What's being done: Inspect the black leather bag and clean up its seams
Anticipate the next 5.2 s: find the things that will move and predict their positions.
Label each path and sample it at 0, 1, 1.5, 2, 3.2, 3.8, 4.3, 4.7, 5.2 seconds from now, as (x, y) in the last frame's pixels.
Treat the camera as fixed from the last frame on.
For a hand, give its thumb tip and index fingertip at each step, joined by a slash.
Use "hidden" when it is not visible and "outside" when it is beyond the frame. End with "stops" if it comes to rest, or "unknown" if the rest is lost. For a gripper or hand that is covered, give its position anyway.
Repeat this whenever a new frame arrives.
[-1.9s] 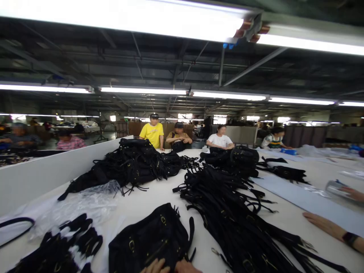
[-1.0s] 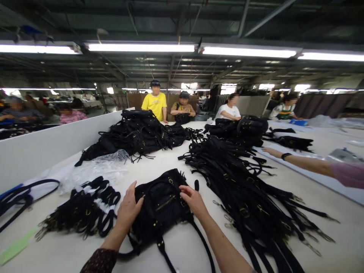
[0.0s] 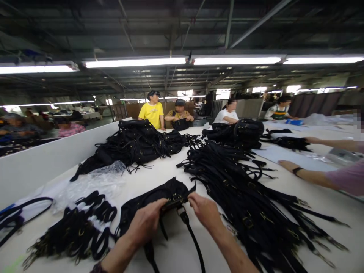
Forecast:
black leather handbag: (154, 208) (160, 211) (160, 218) (159, 223) (169, 236) (170, 213) (168, 222) (167, 230) (160, 240)
left hand: (155, 214)/(165, 202) (185, 231)/(182, 225) (177, 203)/(175, 209) (166, 187)/(162, 193) (171, 203)/(174, 201) (177, 208)/(190, 200) unknown

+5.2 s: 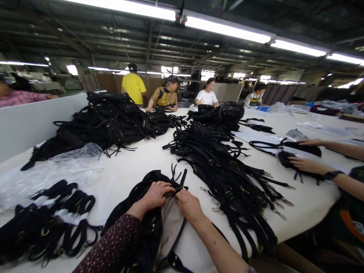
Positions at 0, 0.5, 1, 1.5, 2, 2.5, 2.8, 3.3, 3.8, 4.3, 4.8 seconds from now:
black leather handbag: (151, 220) (149, 225) (152, 225) (152, 227) (150, 227) (148, 226) (149, 226) (147, 223) (151, 215) stops
left hand: (163, 199)/(175, 192) (164, 197)/(175, 191) (164, 199)/(175, 191) (164, 199)/(175, 191) (162, 195)/(174, 192) (160, 191)/(172, 191) (160, 191)/(172, 190) (163, 199)/(176, 190) (158, 180)/(170, 184) (160, 176)/(169, 177) (155, 176)/(169, 176)
right hand: (179, 199)/(176, 198) (178, 195)/(177, 197) (179, 198)/(178, 199) (178, 195)/(176, 196) (177, 201)/(175, 202) (181, 210)/(181, 210) (184, 210)/(186, 211) (181, 213)/(181, 213) (183, 213)/(181, 214) (182, 216)/(181, 216) (183, 215)/(183, 217)

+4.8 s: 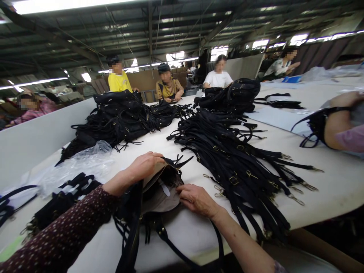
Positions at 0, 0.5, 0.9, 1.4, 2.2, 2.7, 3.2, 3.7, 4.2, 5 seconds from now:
black leather handbag: (148, 197) (153, 196) (153, 196) (153, 197) (148, 197) (147, 193) (160, 199) (166, 195) (165, 195) (164, 201)
left hand: (151, 164)/(165, 163) (164, 168)/(174, 169) (169, 172)/(177, 171) (168, 172)/(177, 172) (154, 167)/(168, 164) (153, 166)/(165, 161) (182, 161)/(185, 159) (195, 166)/(192, 168) (194, 162)/(191, 168) (192, 175)/(187, 173)
right hand: (182, 199)/(181, 201) (190, 193)/(185, 189) (191, 182)/(188, 179) (187, 174)/(185, 172) (187, 168)/(185, 170) (183, 160)/(180, 161) (193, 169)/(189, 170) (194, 172)/(191, 172) (193, 173)/(191, 173) (194, 183)/(192, 181)

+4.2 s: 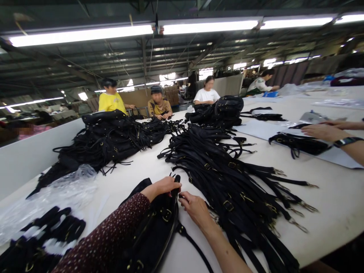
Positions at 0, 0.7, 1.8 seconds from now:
black leather handbag: (149, 229) (148, 238) (134, 246)
left hand: (182, 184)/(180, 191) (180, 202)/(175, 198) (163, 200)/(164, 200)
right hand: (182, 198)/(180, 198) (184, 210)/(182, 208) (172, 250)/(169, 248)

